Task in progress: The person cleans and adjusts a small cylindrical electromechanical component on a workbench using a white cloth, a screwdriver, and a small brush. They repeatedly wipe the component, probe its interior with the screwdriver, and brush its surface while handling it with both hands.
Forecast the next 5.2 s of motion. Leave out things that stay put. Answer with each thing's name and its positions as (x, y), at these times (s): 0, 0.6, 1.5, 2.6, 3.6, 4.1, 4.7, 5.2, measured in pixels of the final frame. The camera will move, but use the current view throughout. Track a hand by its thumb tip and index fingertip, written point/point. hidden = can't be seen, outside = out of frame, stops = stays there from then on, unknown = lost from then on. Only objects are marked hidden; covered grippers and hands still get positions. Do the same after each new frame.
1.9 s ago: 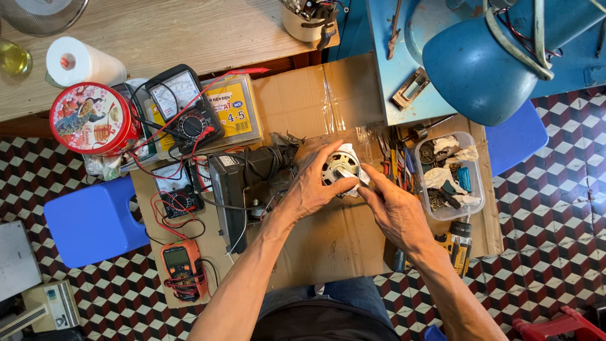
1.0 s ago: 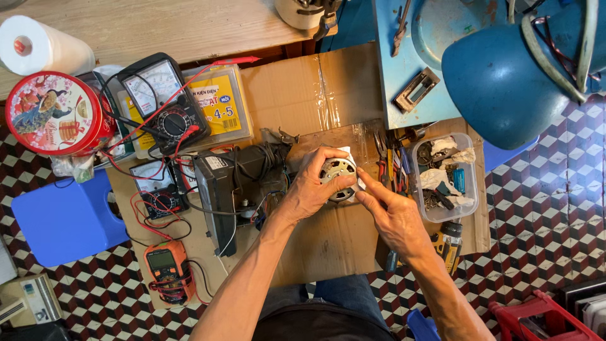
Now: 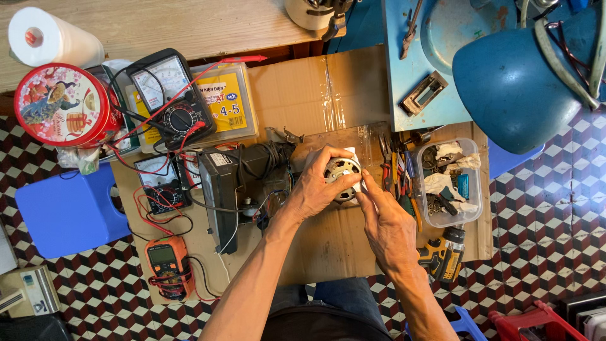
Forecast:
white cloth: (351, 153) (352, 153) (362, 177) (356, 160) (351, 156) (357, 156) stops
orange-handled knife: (367, 192) (366, 185) (377, 224) hidden (360, 197) (365, 197) (367, 195) (363, 199)
left hand: (357, 178)/(349, 158) (353, 203)/(350, 156) (327, 197)/(346, 147) (345, 188)/(322, 146) (343, 190)/(329, 142) (351, 196)/(345, 147) (356, 187)/(350, 157) (357, 184)/(349, 160)
right hand: (360, 198)/(365, 172) (369, 189)/(368, 179) (368, 193)/(365, 188) (357, 158)/(353, 158) (362, 194)/(366, 173) (358, 196)/(364, 167) (358, 200)/(369, 174) (355, 203)/(370, 180)

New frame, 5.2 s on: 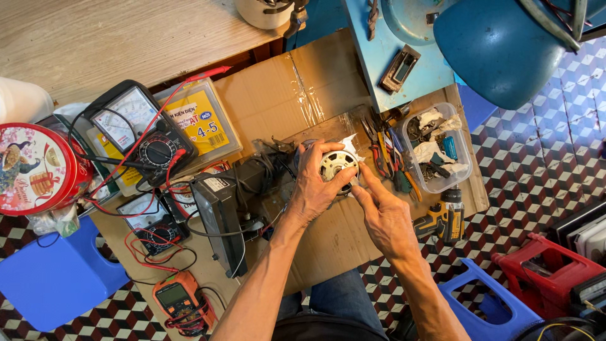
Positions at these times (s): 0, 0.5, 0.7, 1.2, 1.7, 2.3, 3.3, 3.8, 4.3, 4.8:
round metal motor with vented end cap: (338, 170) (337, 169) (337, 169) (336, 170) (335, 168) (336, 169) (335, 169) (332, 162) (329, 155) (320, 164)
orange-handled knife: (363, 186) (360, 186) (359, 185) (359, 185) (360, 185) (361, 184) (365, 190) (389, 232) (368, 209) (366, 193)
left hand: (353, 172)/(339, 150) (352, 171)/(339, 149) (352, 171)/(339, 149) (351, 175)/(336, 149) (346, 177)/(336, 149) (345, 176)/(335, 146) (353, 200)/(332, 139) (349, 191)/(326, 139) (343, 176)/(316, 125) (344, 174)/(307, 137)
right hand: (356, 191)/(364, 165) (354, 191)/(364, 166) (354, 192)/(365, 167) (355, 190)/(364, 166) (353, 183)/(360, 161) (354, 183)/(359, 166) (358, 191)/(361, 171) (378, 216)/(370, 212) (358, 209)/(358, 193) (388, 141)/(382, 133)

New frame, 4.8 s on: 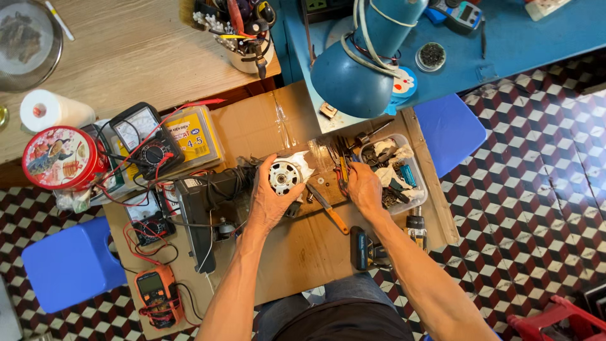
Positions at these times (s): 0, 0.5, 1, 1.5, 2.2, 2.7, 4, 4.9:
round metal motor with vented end cap: (283, 177) (285, 180) (284, 181) (289, 178) (291, 175) (289, 178) (292, 177) (296, 180)
thin screwdriver: hidden hidden hidden hidden hidden hidden (371, 201) (313, 197)
left hand: (302, 187)/(275, 155) (303, 190)/(273, 157) (305, 189)/(274, 157) (308, 187)/(278, 160) (311, 185)/(281, 158) (309, 188)/(279, 158) (313, 188)/(283, 158) (312, 195)/(303, 161)
right hand: (349, 165)/(346, 159) (338, 137)/(344, 138) (327, 154)/(333, 149) (325, 147)/(331, 132) (340, 167)/(342, 160) (324, 211)/(326, 196) (366, 209)/(371, 207) (317, 222)/(315, 200)

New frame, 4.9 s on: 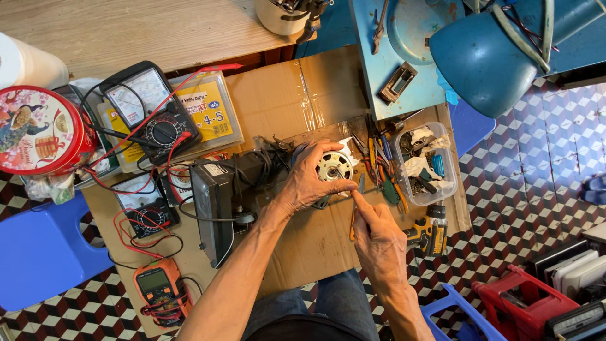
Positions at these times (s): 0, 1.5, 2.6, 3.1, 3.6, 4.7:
thin screwdriver: (352, 189) (354, 185) (361, 181) (361, 183) (369, 186) (355, 177)
left hand: (354, 187)/(341, 147) (352, 180)/(340, 155) (352, 178)/(341, 156) (355, 195)/(339, 153) (356, 183)/(309, 149) (345, 197)/(331, 143)
right hand: (357, 217)/(355, 193) (360, 207)/(356, 186) (375, 195)/(365, 181) (371, 195)/(363, 178) (378, 200)/(371, 183) (376, 178)/(352, 170)

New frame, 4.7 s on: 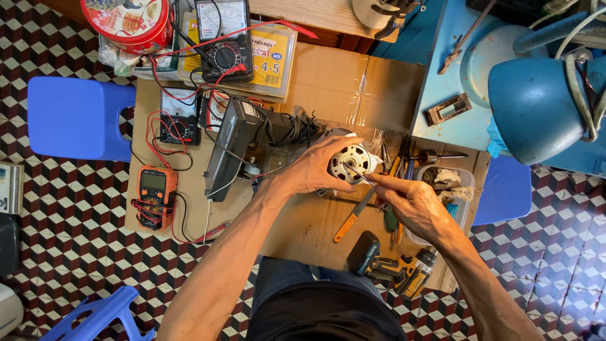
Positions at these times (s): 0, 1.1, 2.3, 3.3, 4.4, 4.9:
thin screwdriver: (366, 181) (362, 179) (356, 181) (364, 181) (357, 182) (351, 184)
left hand: (349, 193)/(361, 139) (359, 193)/(357, 144) (358, 189)/(358, 142) (363, 194)/(363, 146) stops
right hand: (385, 190)/(368, 173) (380, 193)/(364, 176) (361, 202)/(356, 177) (378, 197)/(365, 175) (362, 199)/(358, 180) (352, 205)/(354, 180)

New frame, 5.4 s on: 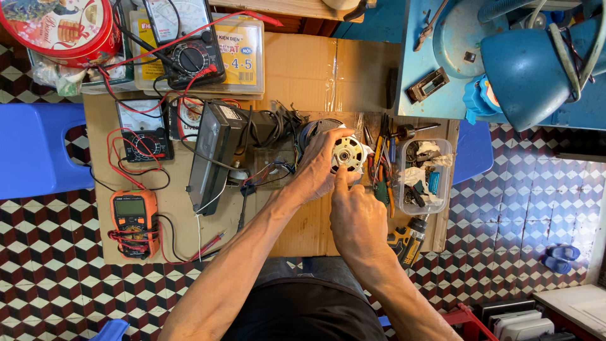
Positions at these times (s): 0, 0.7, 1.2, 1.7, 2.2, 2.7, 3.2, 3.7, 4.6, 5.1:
round metal motor with vented end cap: (347, 154) (333, 154) (329, 157) (334, 156) (333, 157) (333, 157) (338, 156) (343, 156) (342, 156) (336, 156)
white cloth: (367, 151) (356, 149) (353, 152) (357, 151) (357, 152) (357, 152) (360, 150) (365, 151) (363, 151) (359, 155)
thin screwdriver: (340, 167) (350, 184) (337, 180) (338, 176) (338, 177) (338, 178) (340, 176) (341, 170) (358, 172) (369, 165)
left hand: (357, 179)/(349, 132) (345, 180)/(336, 132) (339, 180)/(331, 133) (344, 181)/(337, 132) (344, 183)/(336, 134) (343, 182)/(335, 133) (345, 185)/(339, 132) (349, 179)/(343, 132) (351, 180)/(343, 132) (345, 181)/(337, 131)
right hand: (345, 201)/(347, 166) (353, 195)/(350, 172) (344, 193)/(335, 172) (349, 191)/(340, 172) (348, 193)/(340, 175) (345, 193)/(338, 175) (347, 189)/(340, 173) (347, 188)/(342, 170) (361, 191)/(359, 174) (373, 180)/(371, 161)

